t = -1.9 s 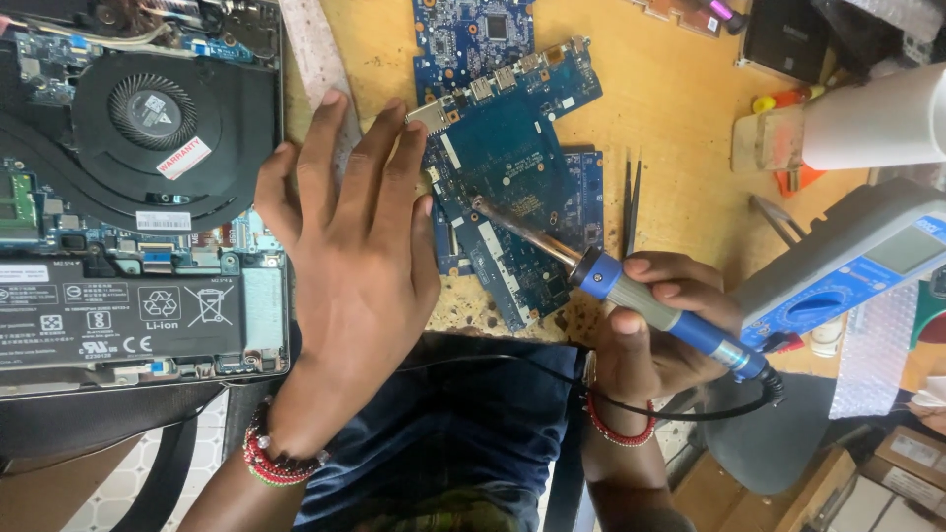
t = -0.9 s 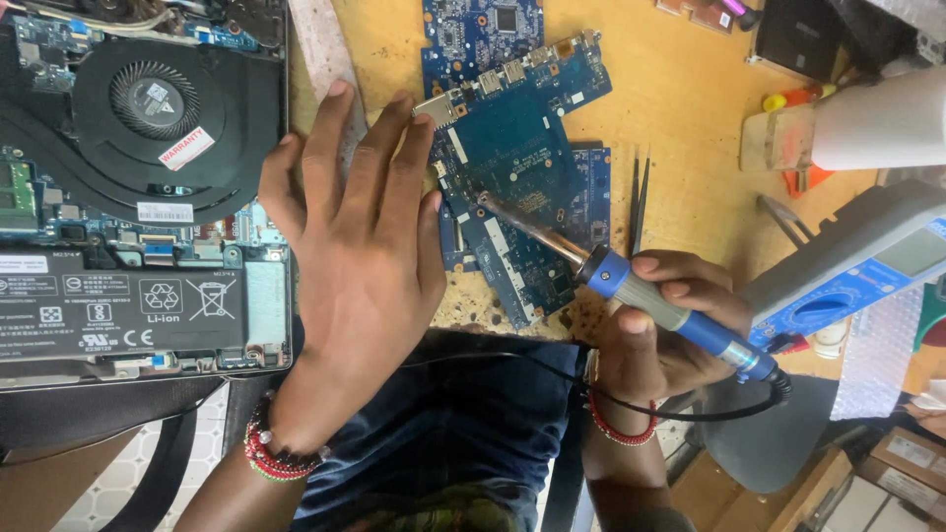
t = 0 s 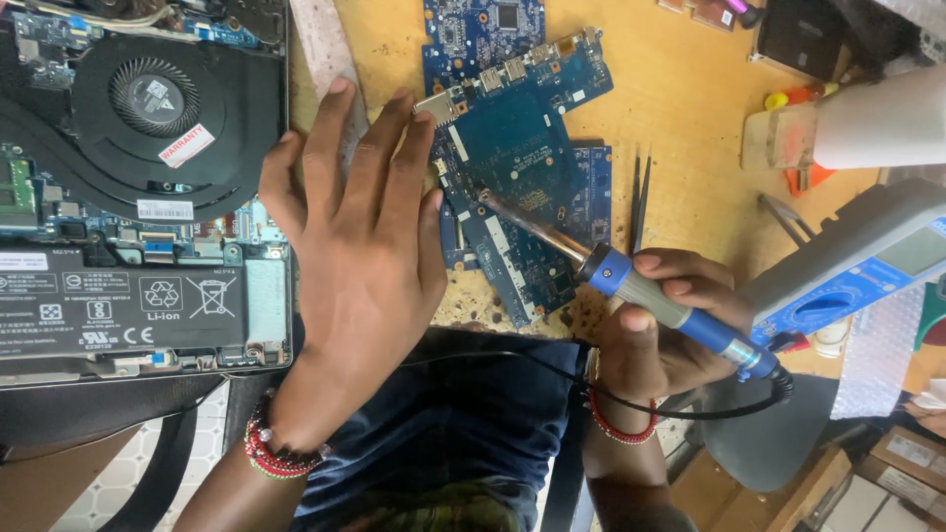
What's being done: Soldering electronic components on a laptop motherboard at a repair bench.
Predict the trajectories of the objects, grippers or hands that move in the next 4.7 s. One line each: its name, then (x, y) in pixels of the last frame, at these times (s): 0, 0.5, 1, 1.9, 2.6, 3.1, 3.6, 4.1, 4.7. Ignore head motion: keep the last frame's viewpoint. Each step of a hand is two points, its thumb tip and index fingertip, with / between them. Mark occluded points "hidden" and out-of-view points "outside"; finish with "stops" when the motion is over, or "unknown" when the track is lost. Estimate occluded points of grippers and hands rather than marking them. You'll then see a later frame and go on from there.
blue and grey soldering iron: (625, 282) (626, 281) (625, 280) (625, 279) (624, 278) (625, 279) (639, 297) (633, 302) (642, 320)
right hand: (634, 309)/(679, 301) (636, 310)/(678, 299) (634, 309)/(678, 298) (635, 310)/(680, 297) (632, 308)/(679, 296) (634, 308)/(680, 295) (653, 325)/(695, 315) (649, 334)/(687, 326) (657, 347)/(689, 346)

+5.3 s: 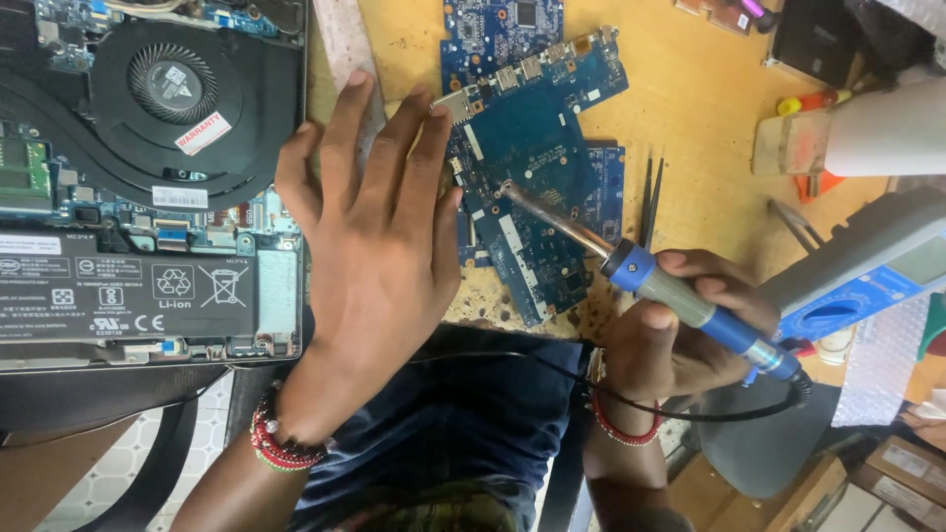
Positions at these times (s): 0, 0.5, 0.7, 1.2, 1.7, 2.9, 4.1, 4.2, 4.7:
right hand: (659, 310)/(709, 296) (650, 310)/(700, 298) (647, 312)/(695, 301) (646, 317)/(694, 309) stops

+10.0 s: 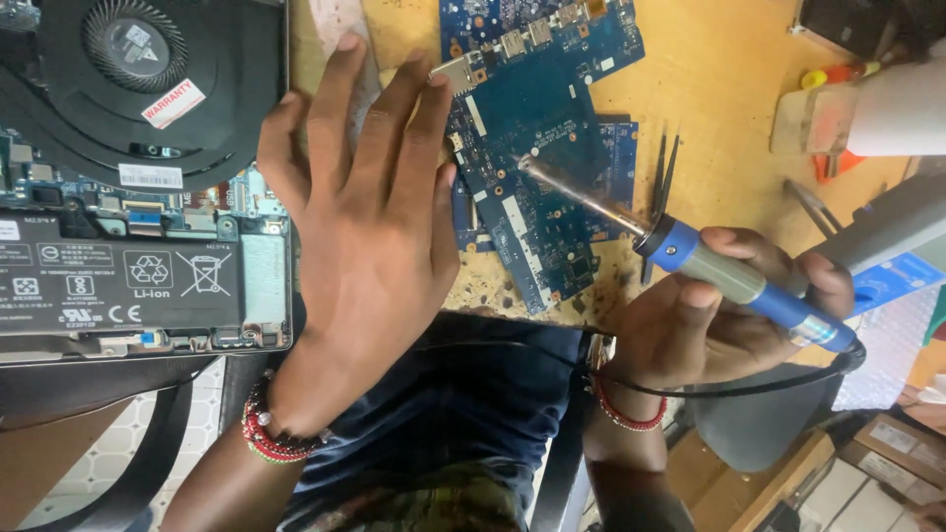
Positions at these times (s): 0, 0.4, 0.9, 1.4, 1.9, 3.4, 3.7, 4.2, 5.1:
blue and grey soldering iron: (687, 254) (668, 256) stops
right hand: (710, 281)/(817, 272) (691, 281)/(781, 267) (685, 287)/(776, 281) (681, 289)/(767, 286) stops

